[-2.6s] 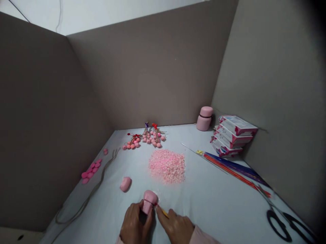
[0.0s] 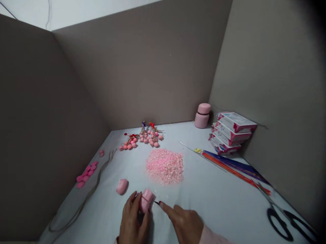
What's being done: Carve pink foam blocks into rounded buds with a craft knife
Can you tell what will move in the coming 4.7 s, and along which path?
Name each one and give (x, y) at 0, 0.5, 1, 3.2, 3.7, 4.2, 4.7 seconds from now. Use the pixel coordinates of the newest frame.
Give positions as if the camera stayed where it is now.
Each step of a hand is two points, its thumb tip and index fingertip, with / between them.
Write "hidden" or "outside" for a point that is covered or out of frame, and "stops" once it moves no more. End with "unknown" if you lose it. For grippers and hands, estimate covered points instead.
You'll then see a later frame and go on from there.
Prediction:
yellow-handled craft knife: (158, 204) (154, 204) (155, 205) (159, 210) stops
right hand: (175, 219)/(159, 204) (168, 214)/(156, 205) (165, 212)/(156, 206) (170, 211)/(166, 215) (166, 212)/(163, 215) (169, 213)/(165, 215) (166, 214)/(162, 215)

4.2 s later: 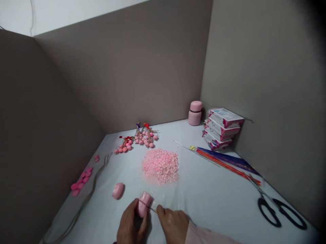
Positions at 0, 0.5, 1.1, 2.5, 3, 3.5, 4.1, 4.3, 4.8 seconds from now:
right hand: (166, 212)/(161, 215) (163, 214)/(159, 215) (165, 214)/(159, 213) (167, 220)/(160, 214) (164, 223)/(158, 214) (163, 217)/(158, 214) (170, 223)/(162, 216) (169, 223)/(161, 215) (165, 220)/(158, 213)

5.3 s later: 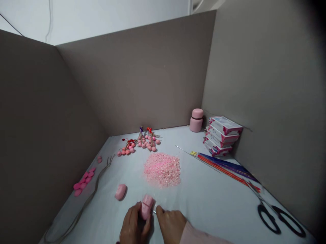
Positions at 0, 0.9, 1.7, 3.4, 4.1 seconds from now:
yellow-handled craft knife: (156, 213) (156, 212) (156, 213) (165, 210) (166, 209)
left hand: (147, 212)/(142, 204) (147, 213)/(142, 204) (147, 212)/(142, 204) (152, 208)/(144, 194) (140, 204)/(140, 206)

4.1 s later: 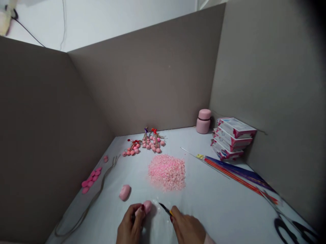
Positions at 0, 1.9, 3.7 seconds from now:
yellow-handled craft knife: (170, 213) hidden (177, 208)
pink foam block: (146, 207) (144, 209) (135, 203)
pink foam half block: hidden (140, 222) (115, 204)
left hand: (143, 207)/(144, 209) (144, 220)/(144, 220) (149, 218)/(151, 209)

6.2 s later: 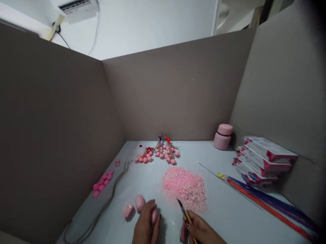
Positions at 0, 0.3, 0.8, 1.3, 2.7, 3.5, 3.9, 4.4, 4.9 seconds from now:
yellow-handled craft knife: (187, 218) (187, 216) (191, 223) (195, 240) hidden (194, 235) (192, 229) (190, 226) (190, 225)
rounded pink foam piece: (140, 203) (140, 203) (140, 203) (140, 203) (140, 203) (140, 203) (139, 203) (140, 203) (142, 191)
left hand: (157, 218)/(156, 206) (155, 215)/(157, 209) (127, 232)/(130, 222) (128, 232)/(133, 224) (137, 229)/(135, 218) (124, 222)/(129, 210) (137, 207)/(138, 196) (134, 198)/(136, 190) (141, 189)/(141, 187)

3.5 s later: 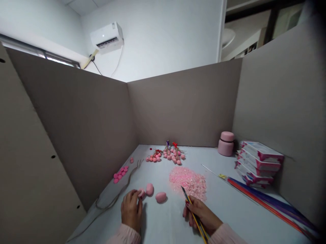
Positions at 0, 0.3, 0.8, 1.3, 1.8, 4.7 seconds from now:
yellow-handled craft knife: (193, 210) (191, 207) (190, 204) (189, 204) (190, 205) (220, 216)
pink foam block: (161, 197) (161, 197) (161, 197) (161, 197) hidden (156, 188)
rounded pink foam piece: (150, 190) (150, 189) (150, 189) (152, 179) stops
left hand: (139, 197)/(142, 192) (148, 190)/(149, 183) (146, 184)/(148, 179) (151, 177)/(152, 177) unknown
right hand: (184, 200)/(186, 206) (185, 199)/(186, 206) (185, 198)/(185, 205) (184, 197)/(185, 204) (185, 197)/(185, 204) (209, 195)/(206, 192)

